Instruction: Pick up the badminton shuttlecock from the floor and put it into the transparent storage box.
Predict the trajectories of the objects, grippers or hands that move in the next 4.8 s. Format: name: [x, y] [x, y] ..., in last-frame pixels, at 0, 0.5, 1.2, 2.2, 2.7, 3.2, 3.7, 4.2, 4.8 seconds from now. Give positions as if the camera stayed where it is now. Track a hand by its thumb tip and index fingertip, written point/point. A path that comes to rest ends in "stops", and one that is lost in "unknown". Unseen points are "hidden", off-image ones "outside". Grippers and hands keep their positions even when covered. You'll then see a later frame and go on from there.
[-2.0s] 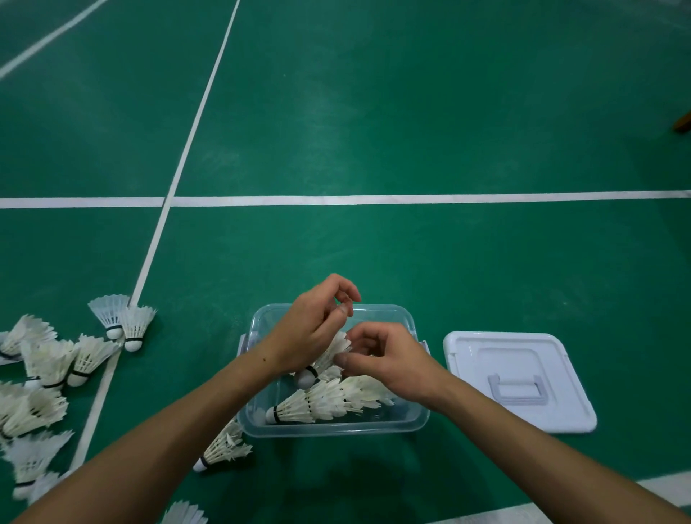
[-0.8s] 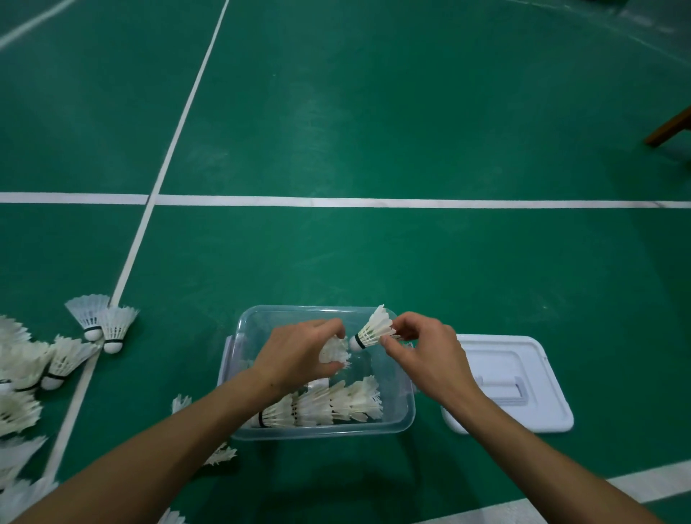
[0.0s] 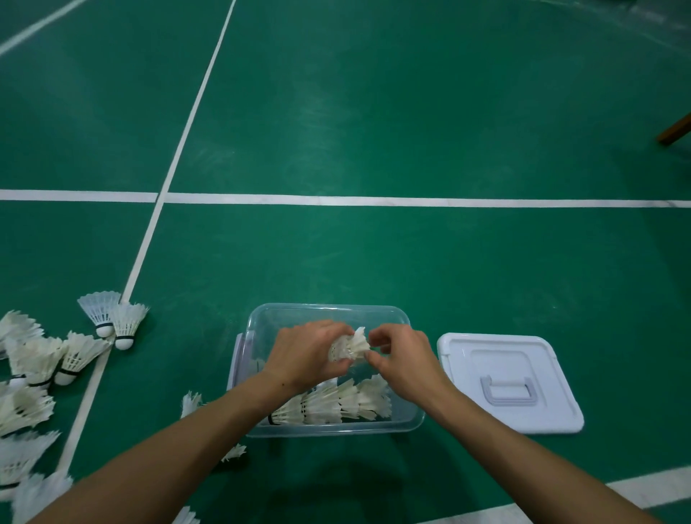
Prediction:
white feather shuttlecock: [355, 345] [369, 356] hidden hidden hidden hidden hidden hidden hidden
white feather shuttlecock: [22, 458] [22, 458] [22, 458] [47, 478] [73, 410] [313, 322] [284, 363] [281, 361] hidden
white feather shuttlecock: hidden hidden [2, 469] [2, 469] [30, 460] [78, 391] [186, 296] [212, 319] [265, 342]
white feather shuttlecock: hidden hidden outside outside outside outside [135, 378] [150, 401] [219, 415]
left hand: [355, 353]/[355, 325] [366, 359]/[361, 323] outside outside [62, 470]/[24, 469] [101, 412]/[58, 418] [205, 329]/[174, 317] [229, 358]/[199, 346] [282, 384]/[262, 359]
right hand: [366, 350]/[367, 338] [396, 316]/[393, 313] [74, 359]/[77, 355] [62, 480]/[43, 446] [96, 410]/[67, 379] [323, 337]/[318, 298] [285, 389]/[282, 352] [277, 400]/[276, 352] [296, 358]/[292, 342]

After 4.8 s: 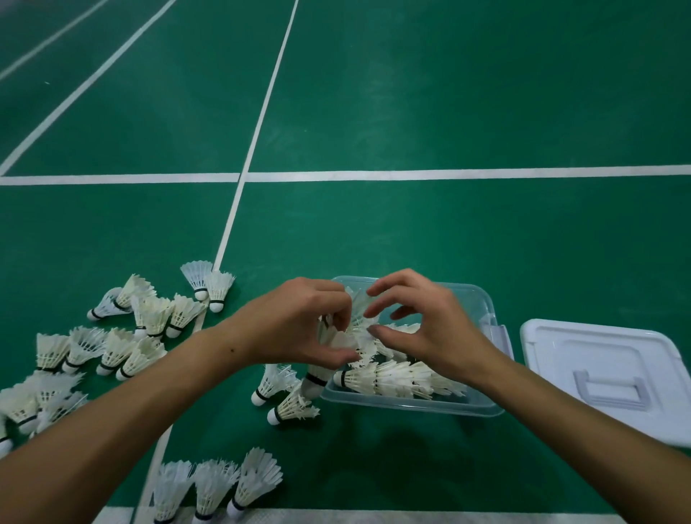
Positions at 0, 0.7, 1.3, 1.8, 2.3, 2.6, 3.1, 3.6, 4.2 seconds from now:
white feather shuttlecock: [343, 310] [387, 319] [363, 339] hidden hidden hidden hidden hidden hidden
white feather shuttlecock: [322, 366] [316, 344] [253, 349] [336, 326] [406, 333] [384, 344] [384, 341] hidden hidden
left hand: [359, 353]/[340, 327] [338, 337]/[337, 272] [308, 343]/[302, 285] [366, 342]/[381, 277] [368, 363]/[389, 301] [359, 357]/[370, 317] [370, 360]/[373, 313] [282, 324]/[274, 286] [237, 452]/[234, 419]
right hand: [372, 329]/[368, 313] [404, 331]/[406, 330] [367, 362]/[372, 357] [379, 344]/[374, 317] [412, 343]/[417, 337] [391, 352]/[399, 345] [386, 370]/[408, 361] [348, 317]/[361, 305] [224, 385]/[228, 350]

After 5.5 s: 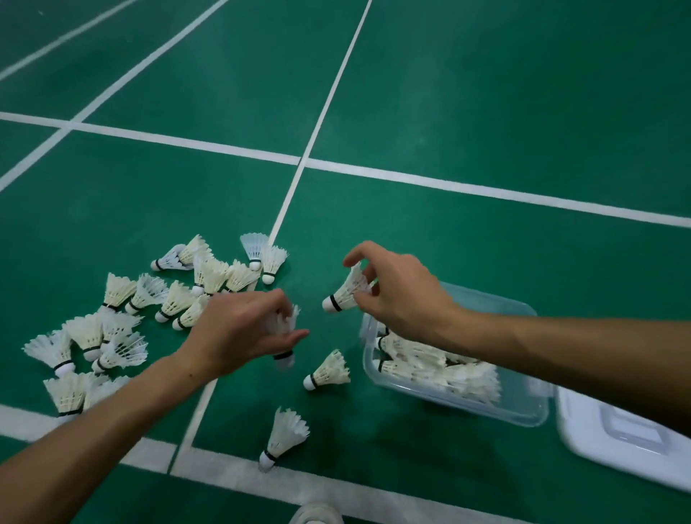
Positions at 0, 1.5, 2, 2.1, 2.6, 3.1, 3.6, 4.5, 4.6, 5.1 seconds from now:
white feather shuttlecock: [350, 290] [444, 340] [433, 335] [435, 335] hidden hidden hidden hidden hidden hidden
white feather shuttlecock: hidden [379, 342] [380, 340] [382, 338] [397, 329] [397, 330] [395, 349] [392, 338] [398, 331] [456, 331]
white feather shuttlecock: [283, 335] [419, 352] [422, 351] [425, 349] [450, 335] [470, 342] [484, 343] [453, 343] hidden hidden
left hand: [305, 333]/[283, 316] [443, 349]/[444, 334] [453, 347]/[452, 318] [457, 347]/[456, 314] [481, 357]/[483, 298] [492, 332]/[492, 287] [457, 364]/[465, 325] [479, 335]/[476, 283] [497, 310]/[493, 271] [510, 277]/[505, 273]
right hand: [359, 290]/[348, 262] [459, 355]/[462, 320] [442, 355]/[448, 320] [443, 354]/[448, 318] [472, 335]/[467, 295] [492, 350]/[497, 348] [502, 355]/[506, 356] [471, 352]/[476, 341] [474, 341]/[478, 327] [482, 342]/[489, 340]

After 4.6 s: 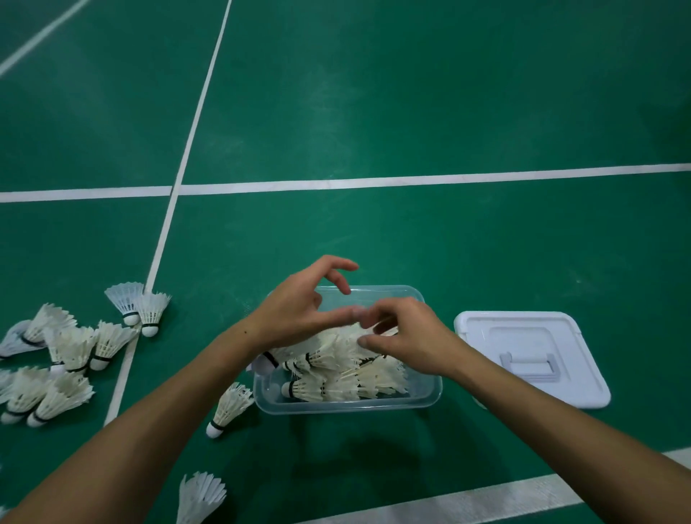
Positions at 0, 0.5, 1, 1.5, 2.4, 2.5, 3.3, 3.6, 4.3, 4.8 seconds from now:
white feather shuttlecock: [278, 355] [339, 336] [399, 319] [364, 333] [383, 341] [383, 341] hidden hidden hidden hidden
white feather shuttlecock: [200, 499] [200, 499] [200, 499] [200, 499] [200, 499] [200, 499] [200, 499] [200, 499] [63, 424] [82, 413]
white feather shuttlecock: [230, 408] [230, 408] [230, 408] [230, 408] [230, 408] [230, 408] [230, 408] [230, 408] [213, 421] [218, 336]
white feather shuttlecock: [62, 398] [62, 398] [62, 398] [62, 398] [62, 398] [62, 398] [62, 398] [62, 398] [62, 398] [79, 382]
left hand: [363, 307]/[357, 267] [365, 272]/[367, 267] [369, 369]/[362, 328] [356, 357]/[350, 324] [371, 358]/[364, 326] [374, 362]/[366, 326] [162, 393]/[148, 362] outside/[197, 477] [60, 459]/[71, 402] [92, 441]/[100, 396]
right hand: [358, 341]/[361, 325] [361, 342]/[367, 337] [415, 333]/[420, 331] [379, 340]/[385, 340] [395, 333]/[400, 323] [396, 331]/[402, 324] [177, 342]/[182, 310] [166, 397]/[163, 363] [214, 422]/[212, 397] [223, 347]/[219, 315]

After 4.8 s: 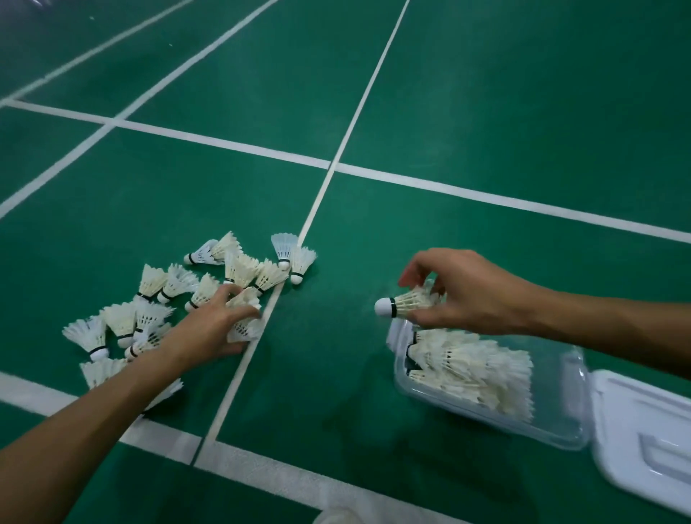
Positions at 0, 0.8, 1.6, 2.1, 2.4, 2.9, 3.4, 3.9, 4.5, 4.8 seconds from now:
white feather shuttlecock: [244, 325] [406, 264] [403, 287] [429, 324] [454, 329] [418, 300] [417, 312] [463, 304] [476, 319] [463, 324]
white feather shuttlecock: [407, 304] [457, 323] [430, 328] [438, 327] [444, 327] [455, 326] hidden hidden hidden hidden
white feather shuttlecock: [245, 300] [411, 231] [407, 253] [443, 294] [471, 304] [459, 316] [438, 320] hidden hidden hidden
left hand: [249, 350]/[262, 317] [430, 294]/[436, 251] [422, 313]/[432, 273] [435, 350]/[462, 318] [463, 357]/[496, 320] [428, 324]/[446, 277] [417, 337]/[432, 280] [463, 331]/[478, 265] [463, 331]/[459, 290] [460, 329]/[456, 293]
right hand: [408, 314]/[405, 286] [466, 325]/[460, 303] [427, 337]/[430, 314] [482, 320]/[487, 288] [482, 330]/[484, 322] [466, 326]/[471, 324] [447, 329]/[446, 319] [473, 325]/[477, 316] [475, 330]/[480, 328] [465, 332]/[466, 332]

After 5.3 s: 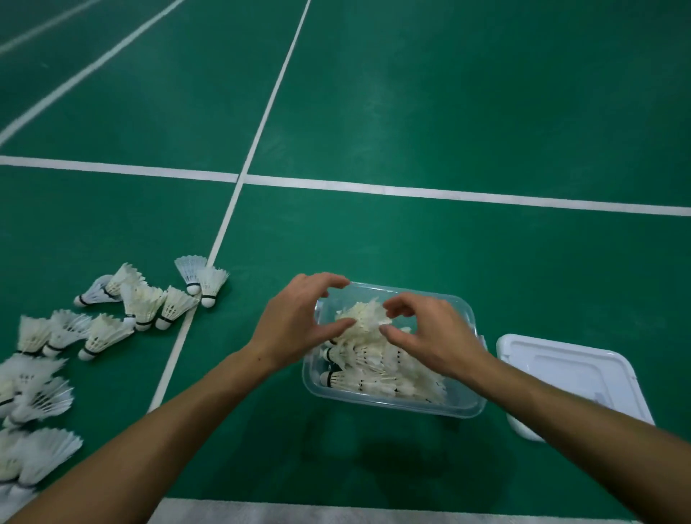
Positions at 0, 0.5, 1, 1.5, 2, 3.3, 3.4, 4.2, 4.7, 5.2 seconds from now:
white feather shuttlecock: [212, 285] [212, 285] [212, 285] [211, 291] [269, 268] [383, 318] [384, 318] hidden hidden hidden
white feather shuttlecock: [175, 307] [175, 307] [175, 307] [178, 306] [219, 286] [351, 330] [354, 332] [438, 297] [411, 309] [395, 313]
white feather shuttlecock: [147, 307] [146, 320] [145, 331] [145, 342] [181, 339] [320, 352] [319, 353] [325, 350] [331, 356] [333, 361]
left hand: [355, 323]/[347, 285] [150, 327]/[134, 306] [168, 317]/[166, 289] [182, 310]/[181, 289] [219, 296]/[210, 295] [372, 307]/[374, 284] [374, 314]/[377, 281] [387, 311]/[393, 280] [389, 323]/[382, 310] [388, 324]/[394, 299]
right hand: [379, 326]/[384, 306] [188, 314]/[196, 293] [213, 287]/[220, 269] [224, 284]/[212, 265] [275, 272]/[266, 246] [387, 330]/[389, 297] [387, 334]/[390, 297] [451, 309]/[452, 303] [422, 321]/[419, 324] [404, 329]/[417, 344]

